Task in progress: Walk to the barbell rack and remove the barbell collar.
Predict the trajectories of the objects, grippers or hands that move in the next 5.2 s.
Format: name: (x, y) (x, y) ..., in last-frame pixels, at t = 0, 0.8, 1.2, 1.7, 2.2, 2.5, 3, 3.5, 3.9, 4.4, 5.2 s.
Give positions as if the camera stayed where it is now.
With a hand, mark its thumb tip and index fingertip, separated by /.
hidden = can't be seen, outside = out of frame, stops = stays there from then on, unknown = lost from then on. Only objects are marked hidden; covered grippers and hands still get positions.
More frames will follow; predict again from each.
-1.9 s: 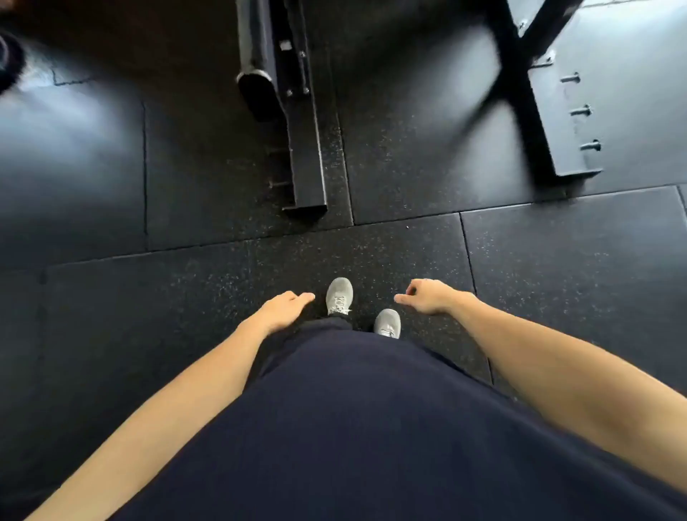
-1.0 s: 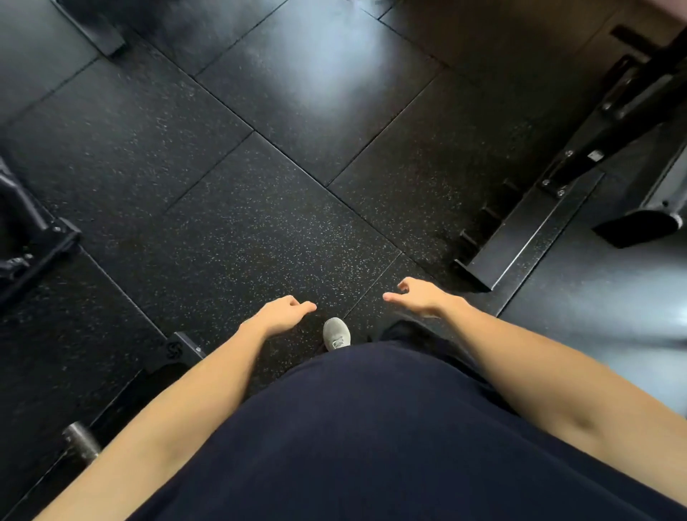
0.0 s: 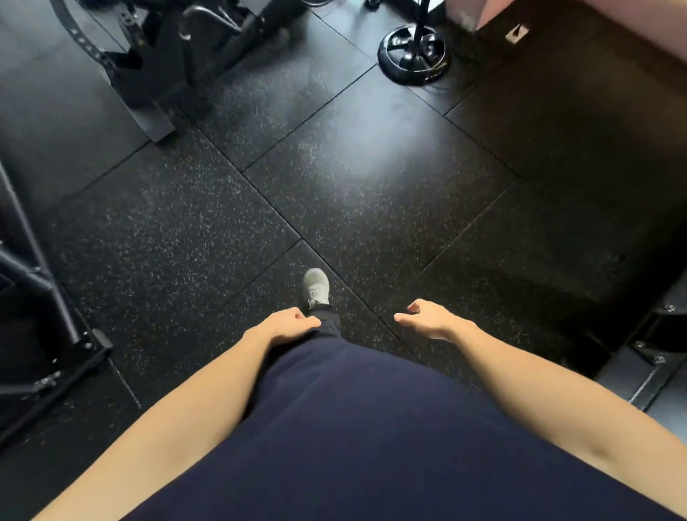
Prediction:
left hand: (320, 316)/(304, 326) (354, 61)/(339, 75) outside outside outside/(608, 7) outside outside unknown
right hand: (393, 309)/(410, 304) (409, 72)/(420, 89) (475, 12)/(483, 34) (533, 35)/(529, 68) (553, 26)/(540, 65) outside outside unknown

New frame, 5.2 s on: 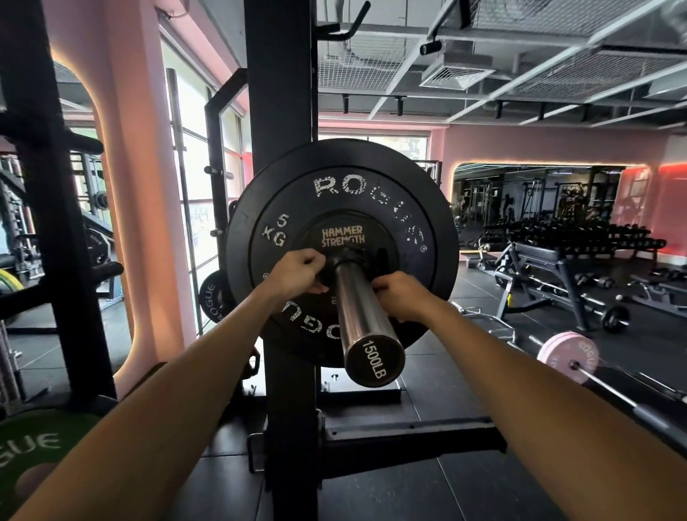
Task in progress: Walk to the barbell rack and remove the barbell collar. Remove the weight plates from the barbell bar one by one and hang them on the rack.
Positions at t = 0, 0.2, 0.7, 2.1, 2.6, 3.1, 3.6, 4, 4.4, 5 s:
black barbell collar: (347, 269) (347, 266) (348, 263) (353, 269) (361, 300) (390, 385) outside (640, 419) (565, 383) (482, 395)
left hand: (323, 255)/(329, 266) (330, 250)/(333, 262) (346, 241)/(339, 255) (341, 254)/(338, 262) (354, 275)/(347, 290) (392, 353)/(386, 349) outside/(497, 460) (658, 480)/(616, 384) (565, 419)/(546, 361) (487, 412)/(472, 388)
right hand: (372, 287)/(366, 295) (359, 238)/(373, 266) (347, 242)/(370, 261) (377, 250)/(378, 277) (396, 275)/(400, 314) (441, 328)/(450, 390) (663, 501)/outside outside/(686, 413) (608, 392)/(596, 388) (505, 403)/(501, 402)

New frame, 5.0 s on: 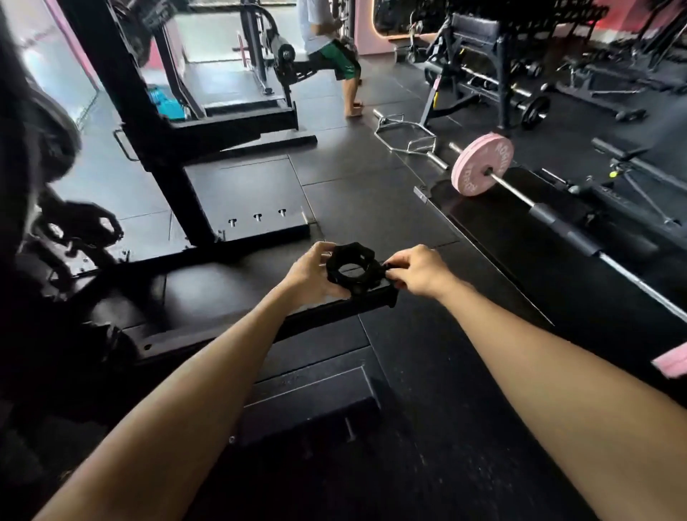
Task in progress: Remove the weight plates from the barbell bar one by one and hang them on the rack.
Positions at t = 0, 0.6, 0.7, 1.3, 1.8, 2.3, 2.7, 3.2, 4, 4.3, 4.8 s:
black barbell collar: (353, 269) (351, 283) stops
left hand: (352, 302)/(340, 257) (352, 305)/(343, 271) (352, 306)/(343, 269) (351, 299)/(334, 266) outside/(122, 504) unknown
right hand: (387, 275)/(383, 271) (377, 286)/(375, 281) (378, 286)/(377, 278) (375, 292)/(388, 262) outside/(290, 467) unknown

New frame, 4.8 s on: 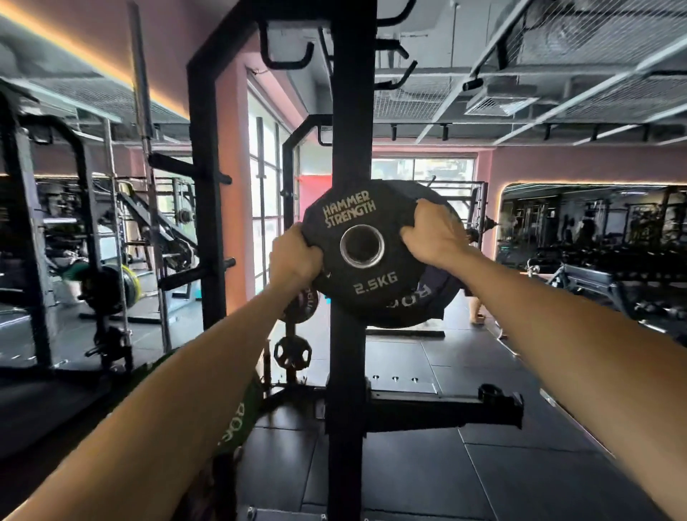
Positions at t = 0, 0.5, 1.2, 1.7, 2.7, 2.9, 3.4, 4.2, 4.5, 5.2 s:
small black 2.5 kg plate: (363, 247) (154, 252) (76, 217) (119, 168) (188, 170) (197, 172) stops
left hand: (307, 242)/(306, 230) (103, 252)/(108, 244) (37, 212)/(43, 205) (91, 166)/(95, 163) (167, 165)/(165, 158) (177, 166)/(170, 158) (176, 175)/(171, 169) (145, 228)/(145, 214) (122, 239)/(122, 222) (236, 252)/(233, 221)
right hand: (401, 224)/(410, 216) (198, 234)/(214, 230) (108, 203)/(115, 204) (149, 161)/(155, 167) (208, 166)/(211, 168) (217, 170)/(220, 170) (209, 172)/(222, 178) (174, 231)/(201, 214) (157, 238)/(190, 217) (290, 253)/(326, 229)

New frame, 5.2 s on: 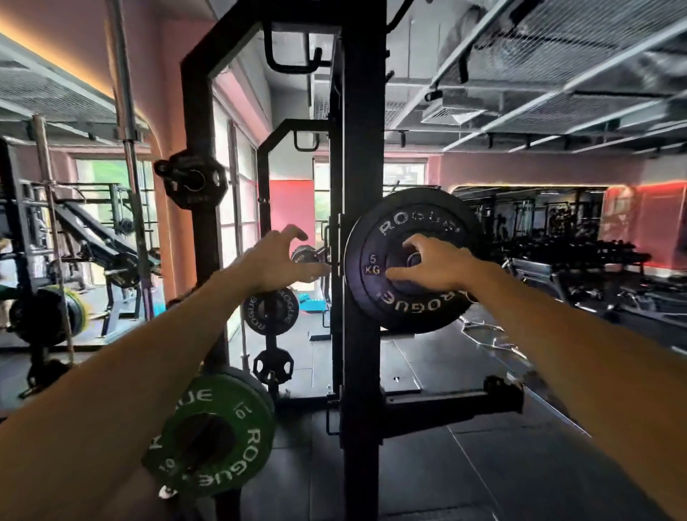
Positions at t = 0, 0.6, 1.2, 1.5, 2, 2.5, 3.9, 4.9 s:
black Rogue 5 kg plate: (416, 260) (416, 260) (412, 263) (410, 264) (424, 269) (465, 290) (163, 303) (178, 305)
left hand: (342, 270)/(316, 237) (447, 257)/(414, 234) (401, 245)/(362, 213) (393, 242)/(360, 221) (406, 244)/(368, 219) (441, 256)/(388, 223) (74, 267)/(27, 227) (126, 280)/(105, 258)
right hand: (390, 268)/(409, 240) (505, 258)/(510, 239) (457, 245)/(475, 217) (451, 242)/(471, 224) (472, 242)/(490, 226) (538, 254)/(542, 228) (203, 267)/(244, 237) (191, 277)/(235, 255)

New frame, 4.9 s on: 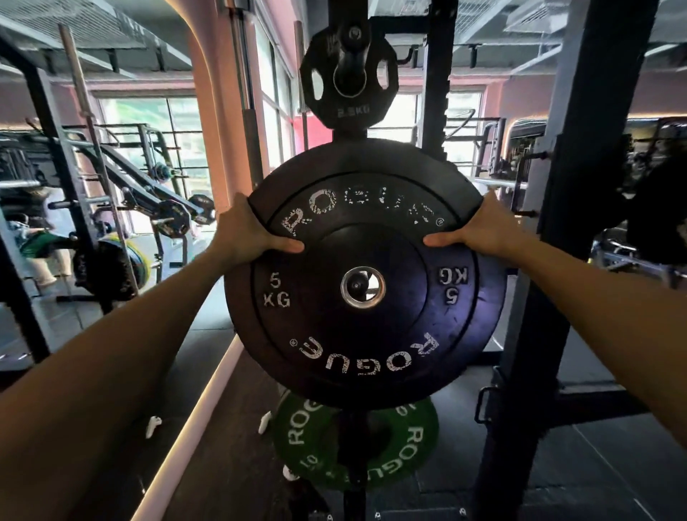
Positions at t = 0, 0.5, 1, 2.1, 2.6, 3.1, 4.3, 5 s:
black Rogue 5 kg plate: (363, 281) (354, 260) (351, 247) stops
left hand: (304, 246)/(254, 207) (309, 238)/(266, 203) (315, 224)/(275, 197) (371, 231)/(346, 212) (535, 255)/(457, 225) outside outside outside
right hand: (419, 241)/(457, 202) (404, 230)/(444, 202) (389, 219)/(420, 198) (424, 243)/(438, 216) (560, 258)/(552, 201) outside outside outside

